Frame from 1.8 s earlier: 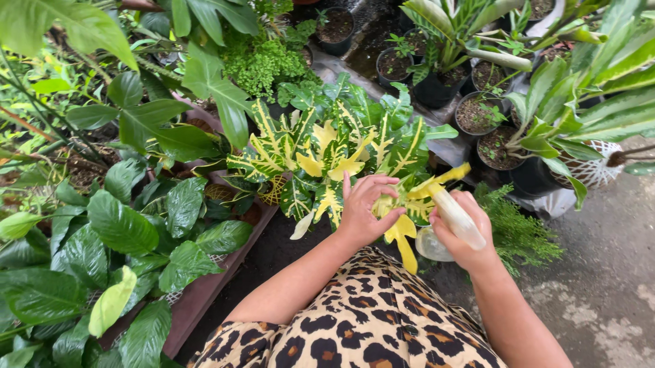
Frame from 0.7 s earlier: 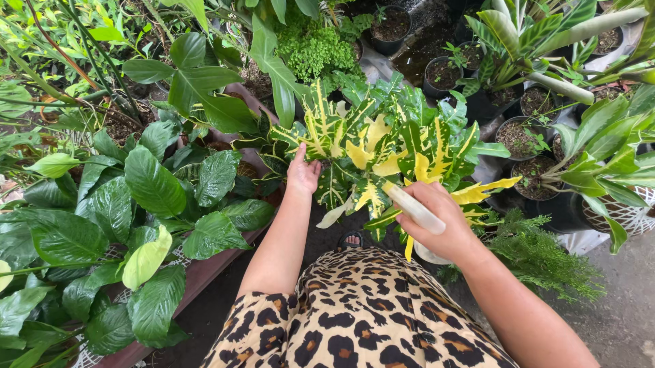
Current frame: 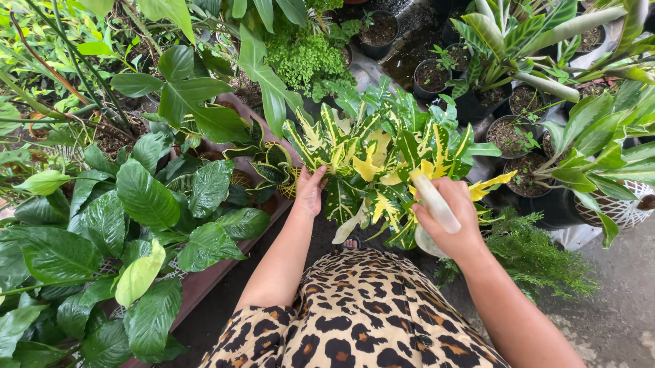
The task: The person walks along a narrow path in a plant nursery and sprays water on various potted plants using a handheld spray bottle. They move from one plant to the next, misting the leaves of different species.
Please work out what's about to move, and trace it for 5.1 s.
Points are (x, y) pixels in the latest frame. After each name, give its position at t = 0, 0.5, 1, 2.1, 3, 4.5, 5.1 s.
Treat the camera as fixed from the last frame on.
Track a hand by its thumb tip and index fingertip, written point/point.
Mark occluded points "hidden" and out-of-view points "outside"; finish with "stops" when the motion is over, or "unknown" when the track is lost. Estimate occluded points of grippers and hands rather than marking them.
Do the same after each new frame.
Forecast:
translucent spray bottle with yellow nozzle: (434, 211) (457, 234) (456, 265) (433, 272) (425, 285) (449, 320) (440, 307)
left hand: (324, 168)/(318, 159) (309, 163)/(303, 161) (295, 190)/(303, 188) (315, 230)/(318, 224) (340, 233)/(346, 227) (442, 200)/(437, 197) (429, 194)/(427, 192)
right hand: (417, 208)/(423, 194) (439, 234)/(443, 215) (442, 256)/(448, 247) (423, 267)/(426, 259) (414, 280)/(417, 273) (440, 311)/(451, 303) (433, 299)/(440, 296)

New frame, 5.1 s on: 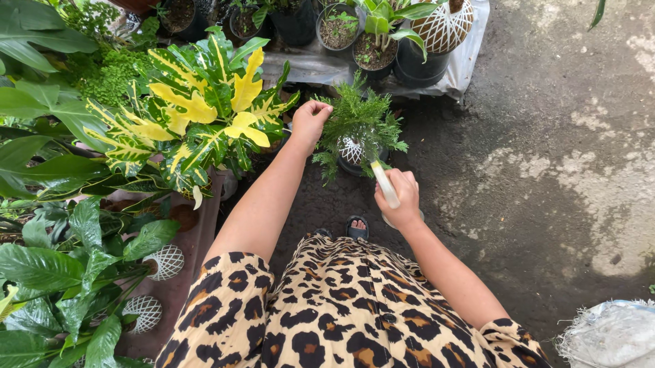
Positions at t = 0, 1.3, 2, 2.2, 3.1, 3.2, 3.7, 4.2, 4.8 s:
translucent spray bottle with yellow nozzle: (387, 190) (374, 210) (392, 188) (404, 194) (402, 196) (397, 194) (397, 207) (406, 216) (389, 188)
left hand: (331, 109)/(330, 110) (322, 169)/(322, 164) (322, 179)/(322, 174) (324, 181)/(325, 175) (339, 202)/(341, 198) (338, 204)/(340, 200) (336, 205)/(338, 203) (335, 210)/(336, 207) (345, 208)/(347, 202)
right hand: (378, 187)/(381, 181) (366, 211)/(365, 201) (384, 185)/(385, 175) (395, 190)/(397, 180) (394, 191)/(398, 180) (389, 190)/(391, 181) (389, 204)/(390, 196) (396, 212)/(399, 203) (378, 187)/(382, 176)

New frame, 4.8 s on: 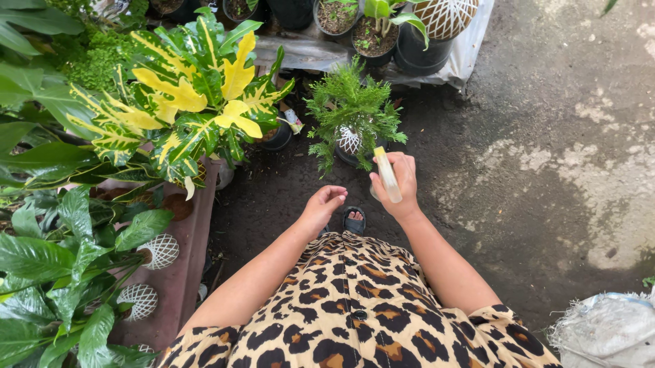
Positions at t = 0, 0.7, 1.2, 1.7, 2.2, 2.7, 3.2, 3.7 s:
translucent spray bottle with yellow nozzle: (387, 178) (366, 199) (402, 167) (409, 174) (414, 183) (403, 180) (375, 194) (389, 179)
right hand: (376, 177)/(380, 165) (360, 202)/(357, 192) (391, 162)/(395, 150) (400, 173)/(402, 161) (404, 177)/(409, 171) (393, 176)/(397, 168) (365, 197)/(365, 183) (380, 178)/(379, 170)

